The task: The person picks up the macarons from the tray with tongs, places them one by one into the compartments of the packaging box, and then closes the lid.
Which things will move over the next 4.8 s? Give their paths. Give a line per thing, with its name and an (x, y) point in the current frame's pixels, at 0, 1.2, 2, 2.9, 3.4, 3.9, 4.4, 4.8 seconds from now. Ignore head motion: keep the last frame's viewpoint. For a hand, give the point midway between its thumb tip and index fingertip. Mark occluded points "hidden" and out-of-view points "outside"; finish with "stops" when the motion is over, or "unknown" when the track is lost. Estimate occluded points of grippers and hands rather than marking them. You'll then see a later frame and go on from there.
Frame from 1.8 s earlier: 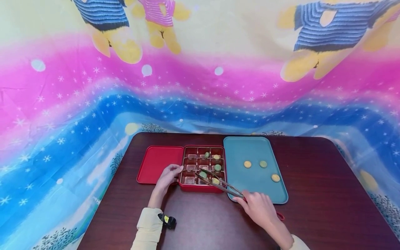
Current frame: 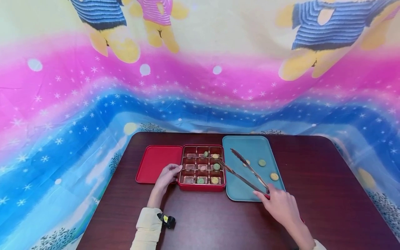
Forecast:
metal tongs with red handles: (254, 181) (268, 179) (272, 178) (276, 179) (274, 181) stops
right hand: (264, 195) (280, 197) (283, 197) (289, 198) (288, 200) (285, 201) stops

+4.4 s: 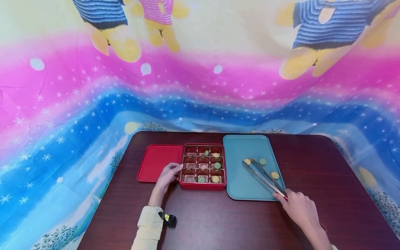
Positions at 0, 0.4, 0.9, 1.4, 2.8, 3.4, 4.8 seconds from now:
metal tongs with red handles: (273, 183) (273, 182) (272, 182) (271, 180) (267, 176) (261, 171) (247, 168)
right hand: (285, 201) (286, 201) (285, 199) (283, 197) (278, 192) (272, 187) (258, 182)

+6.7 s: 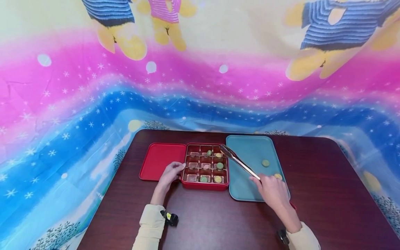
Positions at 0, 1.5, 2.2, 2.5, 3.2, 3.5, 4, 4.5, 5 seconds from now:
metal tongs with red handles: (248, 169) (226, 165) (219, 164) (218, 164) (219, 164) (220, 165) (231, 165) (245, 164) (262, 165)
right hand: (259, 184) (236, 178) (228, 175) (227, 175) (227, 175) (227, 175) (240, 178) (255, 180) (272, 183)

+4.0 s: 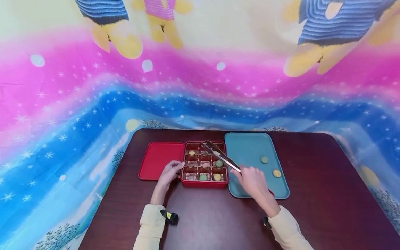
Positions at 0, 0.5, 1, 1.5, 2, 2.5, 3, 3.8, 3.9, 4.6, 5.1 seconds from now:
metal tongs with red handles: (230, 162) (244, 162) (261, 162) (274, 168) (280, 172) (283, 175) (285, 176) (286, 177) (286, 177) (285, 172) (280, 170)
right hand: (239, 175) (254, 177) (271, 180) (285, 186) (292, 189) (296, 191) (298, 193) (298, 194) (298, 194) (296, 189) (292, 187)

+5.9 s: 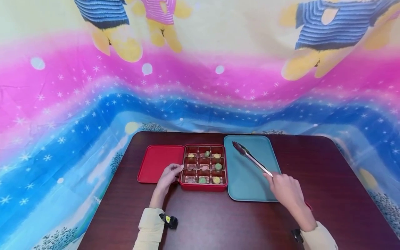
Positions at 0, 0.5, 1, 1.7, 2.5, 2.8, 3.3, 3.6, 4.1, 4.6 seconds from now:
metal tongs with red handles: (260, 165) (239, 164) (222, 165) (212, 169) (212, 166) (224, 162) (251, 164) (262, 170) (278, 178) (287, 182)
right hand: (271, 180) (252, 179) (234, 177) (223, 180) (223, 179) (234, 176) (263, 181) (273, 186) (290, 195) (299, 200)

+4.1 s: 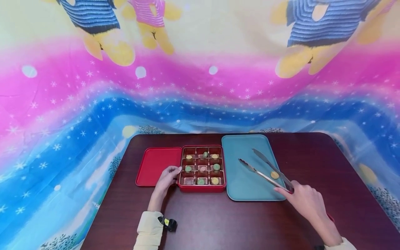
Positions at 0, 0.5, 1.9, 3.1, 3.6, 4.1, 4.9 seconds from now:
metal tongs with red handles: (276, 176) (285, 181) (293, 189) (286, 182) (269, 174) (258, 173) (232, 174)
yellow macaron: (274, 175) (274, 175) (276, 174) (269, 167) (251, 158) (240, 158) (215, 164)
right hand: (288, 194) (297, 198) (307, 207) (299, 199) (282, 190) (272, 189) (248, 190)

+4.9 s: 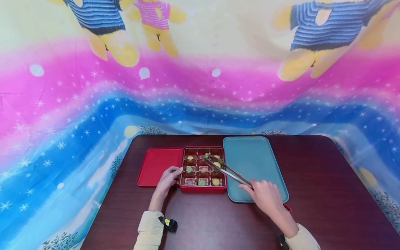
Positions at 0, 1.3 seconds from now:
metal tongs with red handles: (234, 175) (215, 184)
yellow macaron: (216, 165) (196, 177)
right hand: (249, 191) (229, 197)

